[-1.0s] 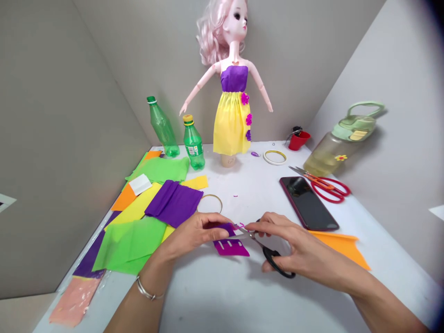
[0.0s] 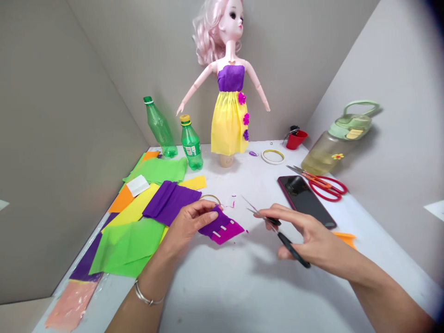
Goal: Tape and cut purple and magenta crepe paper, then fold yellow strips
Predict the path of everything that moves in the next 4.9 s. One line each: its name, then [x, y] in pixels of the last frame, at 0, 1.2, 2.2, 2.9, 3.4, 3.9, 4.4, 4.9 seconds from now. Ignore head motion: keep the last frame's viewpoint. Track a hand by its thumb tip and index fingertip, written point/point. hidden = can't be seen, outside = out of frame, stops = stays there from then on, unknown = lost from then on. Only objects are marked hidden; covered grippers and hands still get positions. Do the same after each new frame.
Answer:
black-handled scissors: [276, 230] [264, 245] [262, 245] [261, 245] [263, 233] [264, 205] [266, 212] [266, 212]
taped purple and magenta crepe paper: [221, 227] [239, 244] [239, 245] [239, 246] [238, 244] [233, 229] [232, 229] [244, 245]
left hand: [220, 214]/[219, 209] [239, 236]/[236, 218] [241, 239]/[237, 222] [242, 241]/[237, 223] [239, 236]/[236, 221] [227, 222]/[225, 220] [228, 224]/[226, 214] [240, 238]/[242, 218]
right hand: [266, 251]/[253, 218] [255, 267]/[243, 231] [251, 269]/[244, 234] [253, 269]/[243, 236] [256, 242]/[246, 232] [265, 214]/[263, 202] [259, 221]/[254, 217] [251, 235]/[250, 243]

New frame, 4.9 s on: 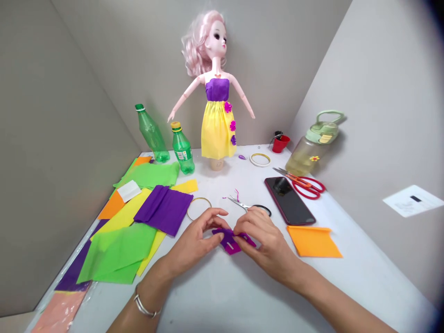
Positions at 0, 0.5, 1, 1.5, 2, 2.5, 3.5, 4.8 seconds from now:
taped purple and magenta crepe paper: [231, 241] [226, 238] [221, 235] [219, 229] [219, 223] [220, 227] [235, 221] [232, 212]
left hand: [227, 236]/[229, 217] [218, 227]/[223, 210] [213, 214]/[219, 215] [215, 218]/[213, 210] [210, 213]/[210, 207] [212, 215]/[214, 210] [198, 199]/[203, 201] [214, 216]/[214, 210]
right hand: [237, 232]/[237, 239] [241, 234]/[234, 241] [242, 250]/[228, 252] [227, 257]/[224, 243] [242, 243]/[231, 238] [244, 233]/[236, 226] [245, 217]/[244, 218] [245, 226]/[244, 232]

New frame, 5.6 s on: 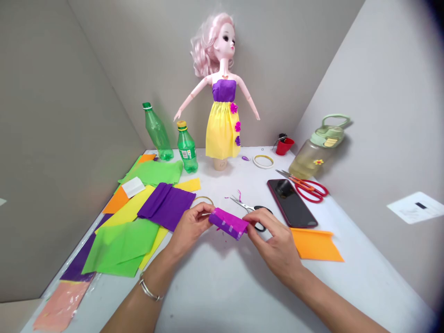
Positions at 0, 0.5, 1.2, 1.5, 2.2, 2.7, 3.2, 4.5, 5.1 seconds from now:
taped purple and magenta crepe paper: [228, 223] [228, 216] [234, 234] [222, 247] [210, 258] [207, 258] [203, 261] stops
left hand: [221, 216]/[217, 216] [218, 221]/[212, 221] [221, 225]/[218, 221] [212, 237]/[210, 231] [200, 252]/[203, 243] [197, 249]/[204, 241] [193, 253]/[202, 243] [188, 256]/[192, 249] [188, 257]/[193, 250]
right hand: [250, 223]/[246, 226] [249, 222]/[248, 225] [249, 226]/[245, 229] [241, 239]/[236, 247] [234, 259]/[229, 270] [229, 261]/[229, 272] [221, 269]/[223, 272] [223, 255]/[227, 260] [226, 233]/[220, 232]

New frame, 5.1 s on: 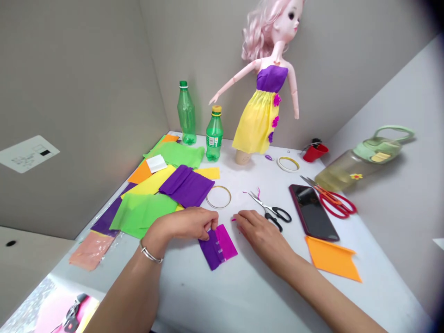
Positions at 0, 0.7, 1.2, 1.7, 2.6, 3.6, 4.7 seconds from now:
black-handled scissors: [269, 209] [269, 209] [269, 209] [269, 209] [270, 209] [261, 214] [259, 215]
small magenta paper scrap: [234, 219] [242, 240] stops
left hand: [204, 238]/[209, 232] [206, 237]/[212, 232] [212, 231]/[211, 230] [206, 239]/[208, 226] [209, 224]/[207, 218] [235, 201]/[237, 194] [238, 204]/[236, 202]
right hand: [243, 225]/[235, 223] [252, 232]/[244, 236] [247, 237]/[237, 243] [230, 244]/[226, 250] [275, 224]/[272, 216] [270, 224]/[268, 207] [268, 223]/[261, 207]

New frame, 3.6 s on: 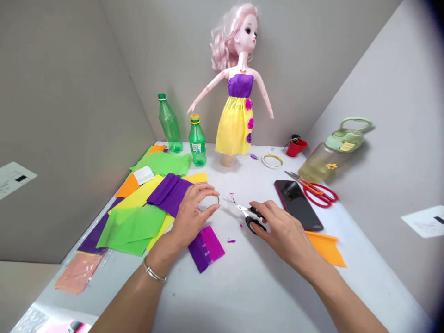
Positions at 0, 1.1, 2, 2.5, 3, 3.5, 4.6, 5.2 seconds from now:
black-handled scissors: [247, 214] [241, 215] [236, 218] [241, 214] [255, 210] [251, 198] [256, 201] [256, 201]
thin magenta trimming with clear tape: [232, 197] [232, 197] [221, 204] [201, 188] [209, 193] [206, 192] [209, 196] [213, 194]
left hand: [218, 204]/[219, 197] [222, 206]/[220, 205] [219, 208]/[218, 211] [196, 192]/[200, 195] [211, 197]/[209, 203] [209, 194]/[211, 203] [213, 197]/[213, 206] [218, 200]/[218, 210]
right hand: [256, 222]/[252, 206] [251, 221]/[242, 207] [246, 224]/[237, 209] [247, 224]/[242, 209] [262, 204]/[243, 210] [248, 199]/[249, 204] [247, 228]/[241, 235] [235, 237]/[231, 241]

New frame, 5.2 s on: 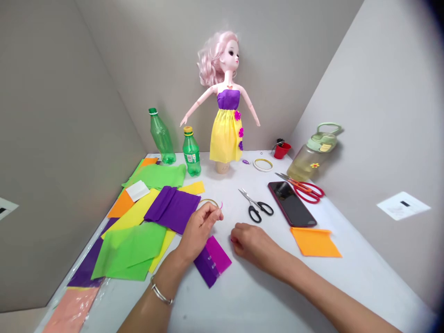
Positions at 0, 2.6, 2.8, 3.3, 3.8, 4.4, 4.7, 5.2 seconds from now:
taped purple and magenta crepe paper: [212, 261] [212, 261] [212, 262] [213, 263] [233, 259] [236, 253] [237, 257] [226, 233]
left hand: [221, 210]/[221, 220] [192, 261]/[186, 257] [203, 255]/[195, 246] [207, 263]/[204, 243] [224, 253]/[226, 241] [228, 253]/[232, 240] [227, 245]/[228, 230] [221, 230]/[215, 229]
right hand: [240, 245]/[236, 250] [268, 300]/[269, 305] [225, 250]/[219, 236] [219, 249]/[213, 242] [240, 248]/[236, 236] [241, 244]/[244, 248] [233, 245]/[233, 251] [238, 240]/[232, 224]

